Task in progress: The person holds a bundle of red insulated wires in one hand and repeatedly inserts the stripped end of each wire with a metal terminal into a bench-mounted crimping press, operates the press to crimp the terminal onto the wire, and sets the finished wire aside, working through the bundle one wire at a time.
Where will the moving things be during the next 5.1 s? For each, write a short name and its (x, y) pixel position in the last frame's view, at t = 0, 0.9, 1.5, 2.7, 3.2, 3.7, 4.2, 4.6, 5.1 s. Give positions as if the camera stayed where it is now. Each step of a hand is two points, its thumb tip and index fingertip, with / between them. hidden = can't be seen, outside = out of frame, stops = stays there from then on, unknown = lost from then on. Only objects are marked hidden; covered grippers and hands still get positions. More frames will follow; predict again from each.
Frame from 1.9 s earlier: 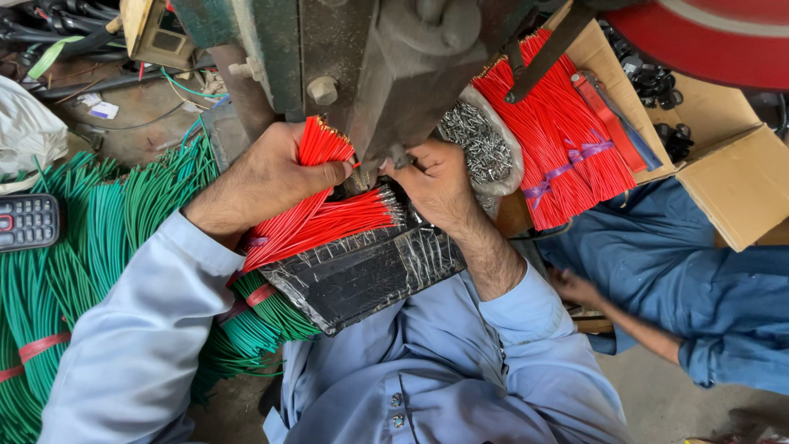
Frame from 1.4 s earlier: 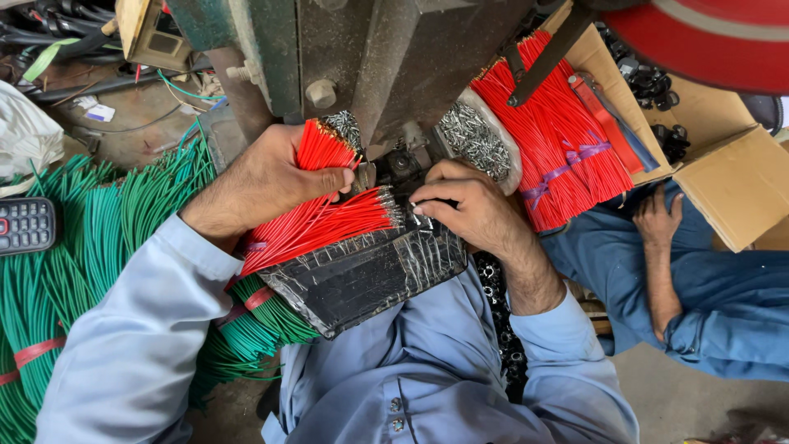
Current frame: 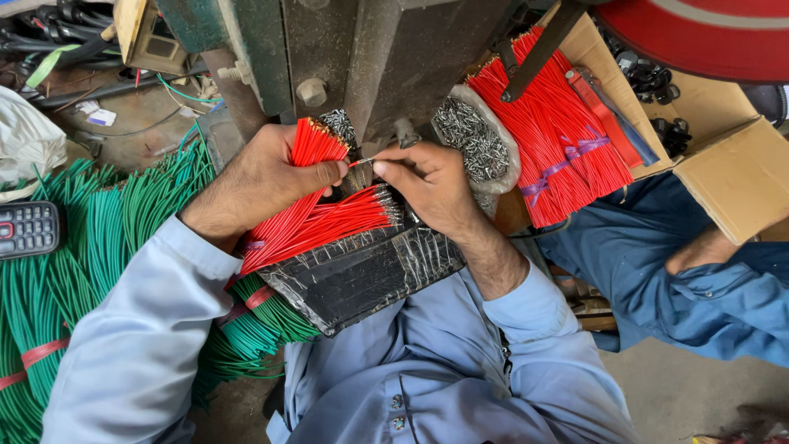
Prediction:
right hand: (383, 170)/(378, 161) (440, 191)/(437, 185) (428, 181)/(420, 164) (382, 169)/(378, 162) (419, 204)/(423, 196) (412, 196)/(413, 189) (419, 189)/(421, 185) (399, 159)/(394, 156) (380, 163)/(381, 163)

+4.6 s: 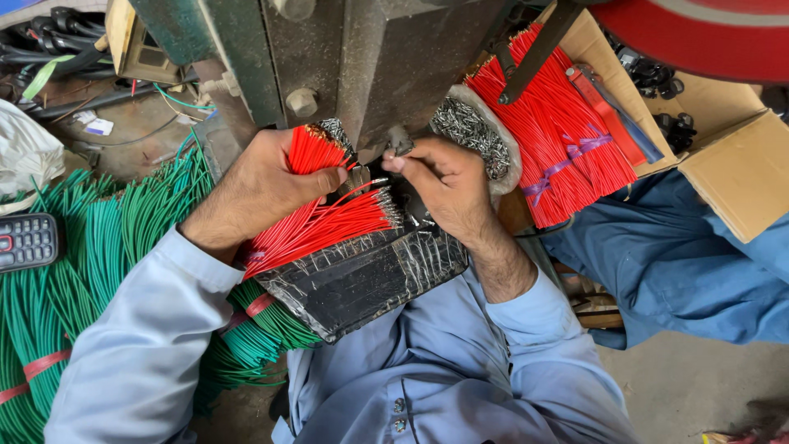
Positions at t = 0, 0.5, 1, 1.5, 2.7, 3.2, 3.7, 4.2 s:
right hand: (398, 162)/(393, 158) (379, 166)/(380, 166) (377, 165)/(376, 163) (430, 207)/(428, 198) (379, 166)/(381, 165) (405, 187)/(399, 179) (424, 190)/(424, 184) (388, 161)/(386, 161)

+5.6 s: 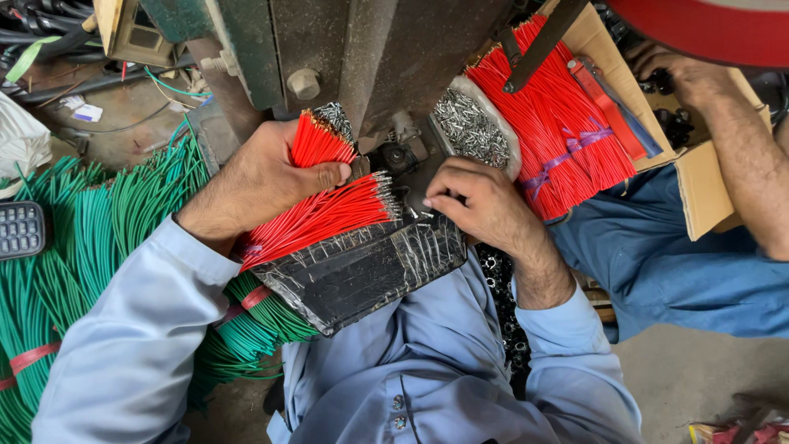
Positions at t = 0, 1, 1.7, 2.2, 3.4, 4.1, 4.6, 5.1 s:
right hand: (427, 200)/(433, 195) (377, 158)/(377, 157) (426, 200)/(424, 188) (436, 184)/(429, 171) (387, 176)/(380, 164) (415, 187)/(419, 182) (388, 152)/(387, 144) (379, 155)/(375, 152)

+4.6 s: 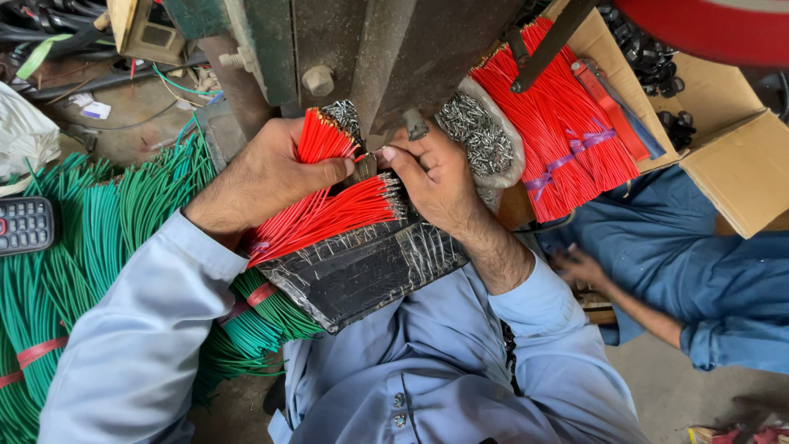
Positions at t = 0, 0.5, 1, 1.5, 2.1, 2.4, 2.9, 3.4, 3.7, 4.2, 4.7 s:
right hand: (392, 152)/(391, 144) (383, 155)/(379, 152) (382, 157)/(378, 151) (432, 222)/(433, 212) (414, 155)/(409, 149) (386, 152)/(384, 149) (380, 156)/(378, 152) (468, 138)/(467, 126) (471, 151)/(469, 141) (487, 131)/(476, 124) (430, 207)/(422, 199)

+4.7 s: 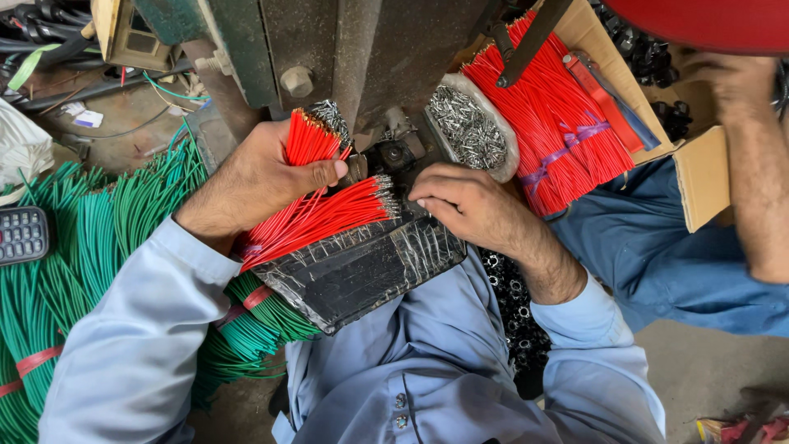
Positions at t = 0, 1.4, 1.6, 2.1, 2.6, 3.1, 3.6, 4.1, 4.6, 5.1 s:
right hand: (426, 205)/(418, 198) (379, 162)/(375, 155) (424, 171)/(414, 163) (415, 161)/(408, 154) (378, 154)/(379, 154) (375, 155)/(378, 158) (411, 200)/(408, 191) (387, 155)/(389, 144) (377, 154)/(376, 152) (403, 174)/(395, 165)

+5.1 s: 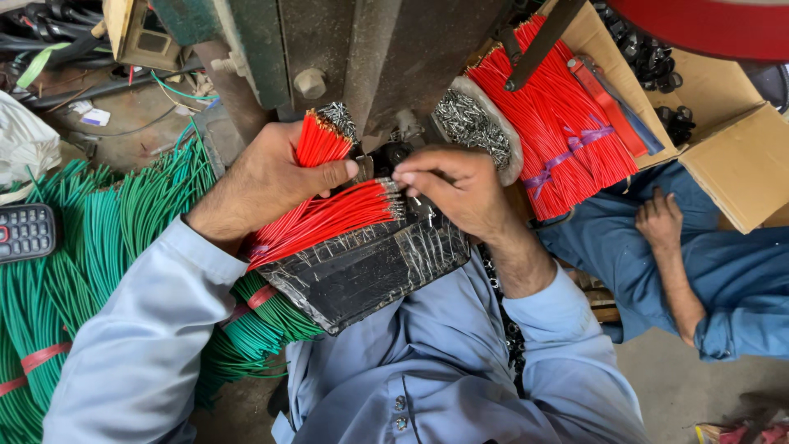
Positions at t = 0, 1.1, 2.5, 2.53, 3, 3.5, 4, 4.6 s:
right hand: (407, 176)/(399, 167) (380, 157)/(380, 155) (398, 154)/(395, 144) (396, 154)/(393, 146) (383, 156)/(386, 158) (424, 203)/(424, 187) (407, 154)/(400, 147) (382, 158)/(381, 157)

